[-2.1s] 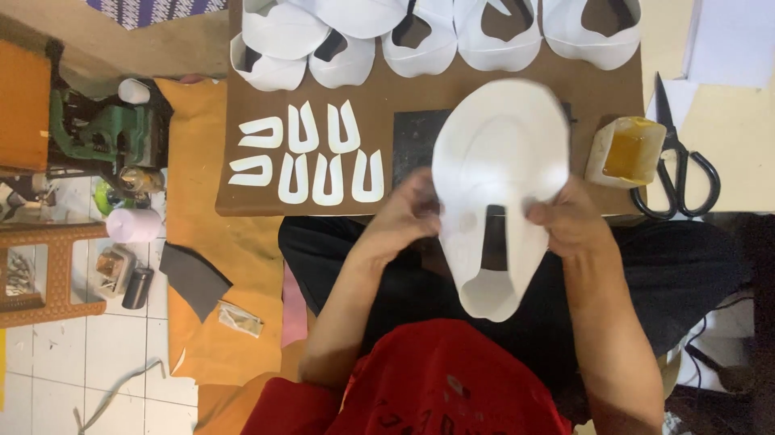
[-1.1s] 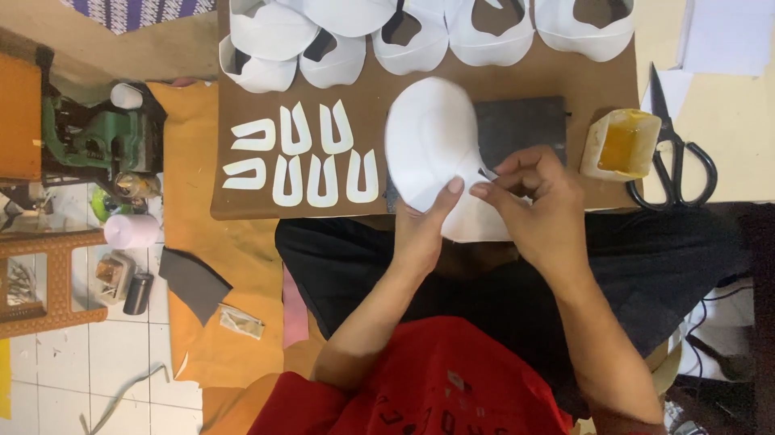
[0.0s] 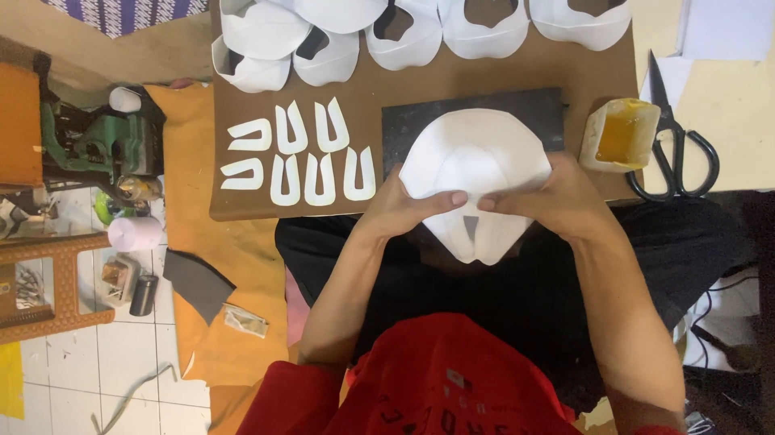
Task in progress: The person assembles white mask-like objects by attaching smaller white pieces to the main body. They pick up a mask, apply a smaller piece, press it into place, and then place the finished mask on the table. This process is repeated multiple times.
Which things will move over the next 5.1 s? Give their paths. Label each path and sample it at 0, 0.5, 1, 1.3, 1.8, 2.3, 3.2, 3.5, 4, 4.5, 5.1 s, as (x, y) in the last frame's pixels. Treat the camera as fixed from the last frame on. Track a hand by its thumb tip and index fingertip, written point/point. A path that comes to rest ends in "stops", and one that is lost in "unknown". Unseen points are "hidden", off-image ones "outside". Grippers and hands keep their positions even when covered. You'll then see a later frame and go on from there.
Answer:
white mask-like shoe upper: (473, 179) (474, 181) (476, 165) (472, 162) (476, 170) (474, 173) (428, 150) (439, 175) (483, 183) (550, 149) outside
left hand: (470, 201)/(465, 160) (466, 198)/(468, 145) (455, 191)/(459, 149) (453, 197)/(459, 153) (462, 197)/(456, 147) (469, 178)/(459, 135) (445, 152)/(407, 123) (407, 163)/(406, 132) (451, 196)/(473, 178) (532, 161)/(555, 146) outside/(654, 0)
right hand: (481, 212)/(489, 182) (485, 193)/(493, 159) (491, 187)/(499, 140) (498, 158)/(504, 128) (482, 196)/(497, 161) (479, 183)/(494, 163) (479, 191)/(509, 167) (532, 212)/(531, 168) (529, 159)/(534, 135) (672, 135)/(646, 113) outside

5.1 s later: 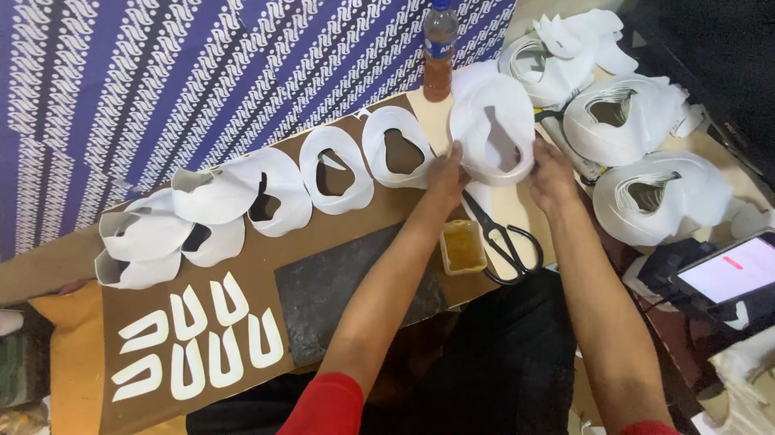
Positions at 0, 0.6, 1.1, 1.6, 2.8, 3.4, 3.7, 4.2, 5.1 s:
white mask-like shoe upper: (493, 127) (469, 144) (477, 136) hidden (471, 166) stops
white mask-like shoe upper: (216, 196) (216, 196) (216, 196) (216, 196) (327, 278) (316, 288) (316, 288) (316, 288) (349, 286)
small white U-shaped piece: (229, 300) (229, 300) (229, 300) (229, 300) (229, 300) (229, 300) (213, 282) (375, 304) (411, 323)
left hand: (457, 139)/(453, 150) (476, 175)/(461, 143) (472, 181)/(475, 141) (322, 240)/(320, 227) (337, 332)/(321, 303) (219, 306)/(213, 304) (205, 296)/(203, 293) (335, 316)/(343, 297) (354, 246)/(329, 230)
right hand: (536, 139)/(529, 137) (485, 149)/(510, 139) (515, 132)/(523, 123) unknown

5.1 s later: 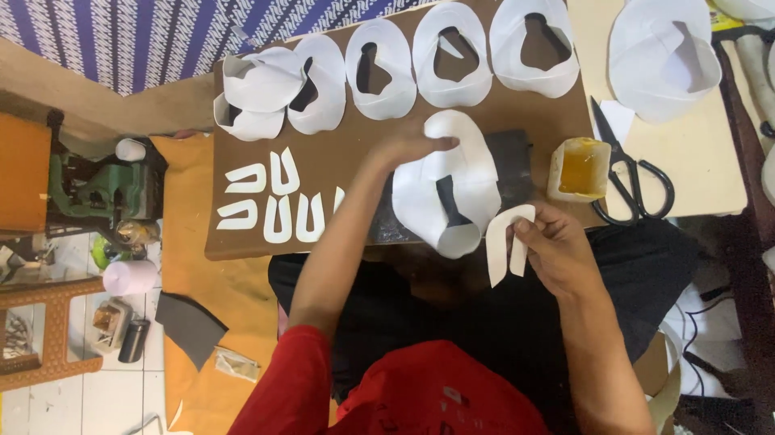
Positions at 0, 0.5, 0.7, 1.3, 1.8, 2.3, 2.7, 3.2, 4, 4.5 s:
white mask-like shoe upper: (447, 184) (473, 187) (476, 196) (481, 198) (477, 197) (481, 205) (507, 191) (489, 193) (475, 202) (458, 217)
small white U-shaped piece: (506, 236) (479, 261) (477, 267) (481, 271) (480, 269) (499, 255) (510, 245) (522, 244) (533, 240) (493, 252)
left hand: (466, 141)/(437, 121) (478, 167)/(496, 133) (484, 184)/(504, 152) (489, 199)/(511, 161) (487, 195)/(506, 158) (375, 167)/(475, 173) (477, 249)/(479, 210) (465, 238)/(445, 236) (473, 256)/(460, 228) (472, 235)/(444, 239)
right hand: (513, 219)/(512, 218) (483, 248)/(486, 248) (486, 255)/(484, 254) (486, 258)/(486, 255) (478, 251)/(483, 252) (492, 241)/(506, 237) (490, 240)/(499, 234) (501, 247)/(511, 229) (486, 236)/(513, 238) (473, 244)/(485, 234)

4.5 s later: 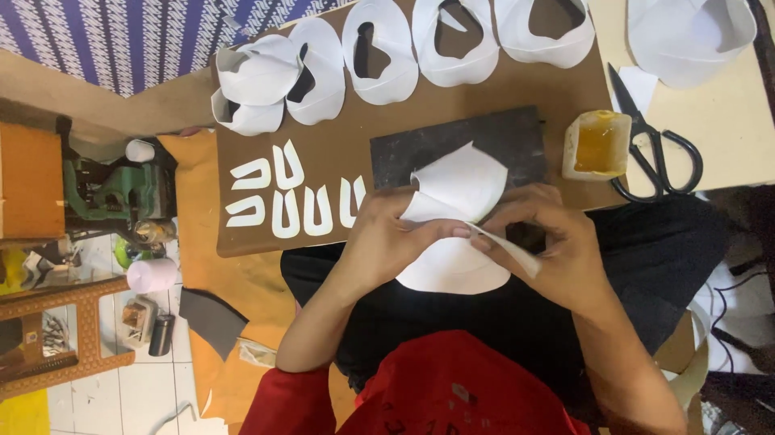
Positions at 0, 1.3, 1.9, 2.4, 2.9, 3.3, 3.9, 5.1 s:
white mask-like shoe upper: (457, 211) (460, 226) (463, 234) (462, 234) (462, 231) (465, 217) (476, 213) (494, 211)
small white U-shaped piece: (499, 243) (486, 250) (486, 253) (483, 252) (482, 244) (487, 227) (499, 215) (511, 203)
left hand: (473, 230)/(444, 235) (461, 268)/(462, 228) (459, 283)/(465, 239) (456, 280)/(459, 242) (456, 267)/(459, 230) (472, 243)/(469, 202) (493, 225)/(477, 212) (509, 228)/(488, 198)
right hand: (476, 237)/(488, 226) (490, 259)/(504, 249) (500, 262)/(520, 260) (491, 260)/(505, 247) (497, 239)/(504, 232) (514, 192)/(519, 198) (480, 221)/(493, 184) (489, 195)/(515, 158)

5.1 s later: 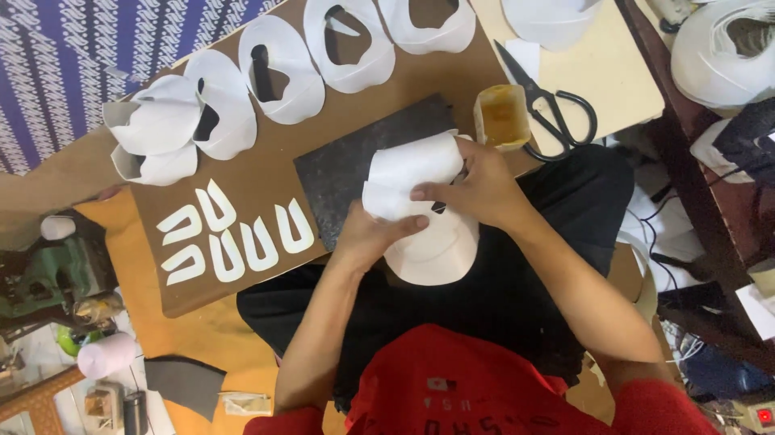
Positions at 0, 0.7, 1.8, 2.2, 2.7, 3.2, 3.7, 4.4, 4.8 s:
white mask-like shoe upper: (420, 205) (421, 195) (383, 159) (370, 172) (380, 164) (386, 179) (375, 181) (385, 190) (394, 199)
small white U-shaped piece: (434, 193) (437, 196) (416, 181) (410, 188) (411, 194) (417, 200) (409, 209) (421, 235) (429, 232)
left hand: (436, 218)/(414, 193) (431, 221)/(413, 187) (320, 203)/(363, 171) (402, 214)/(394, 194) (403, 214)/(398, 197) (385, 192)/(396, 190) (377, 206)/(387, 197) (392, 205)/(383, 208) (394, 206)/(401, 211)
right hand: (410, 192)/(426, 150) (416, 172)/(438, 148) (415, 217)/(423, 177) (417, 209)/(410, 190) (419, 203)/(412, 183) (421, 210)/(414, 187) (414, 221)/(409, 202) (413, 217)/(431, 193) (418, 206)/(428, 201)

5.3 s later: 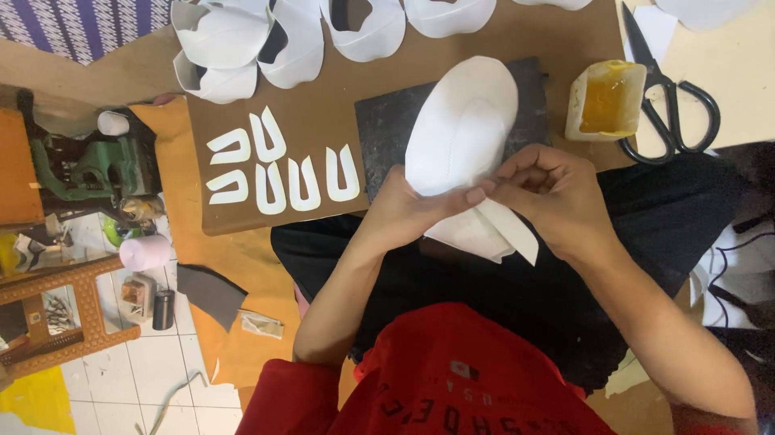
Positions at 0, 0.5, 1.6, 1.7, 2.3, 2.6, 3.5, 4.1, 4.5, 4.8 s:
white mask-like shoe upper: (464, 157) (463, 158) (436, 146) (429, 140) (432, 137) (443, 140) (445, 196) (460, 177) (463, 173) (460, 184)
small white U-shaped piece: (503, 220) (496, 211) (476, 182) (473, 177) (459, 175) (467, 174) (464, 187) (463, 182) (462, 199) (455, 205)
left hand: (480, 190)/(473, 180) (474, 179)/(461, 169) (463, 165)/(448, 139) (461, 164)/(439, 135) (460, 148)/(437, 131) (429, 147)/(450, 147) (382, 169)/(432, 166) (428, 216)/(424, 173) (429, 228)/(429, 178) (423, 227)/(404, 179)
right hand: (488, 186)/(500, 178) (494, 190)/(496, 180) (490, 198)/(494, 189) (490, 198)/(492, 188) (488, 235)/(478, 201) (474, 201)/(470, 194) (469, 243)/(491, 222) (485, 196)/(496, 148) (472, 203)/(492, 151) (471, 219)/(493, 180)

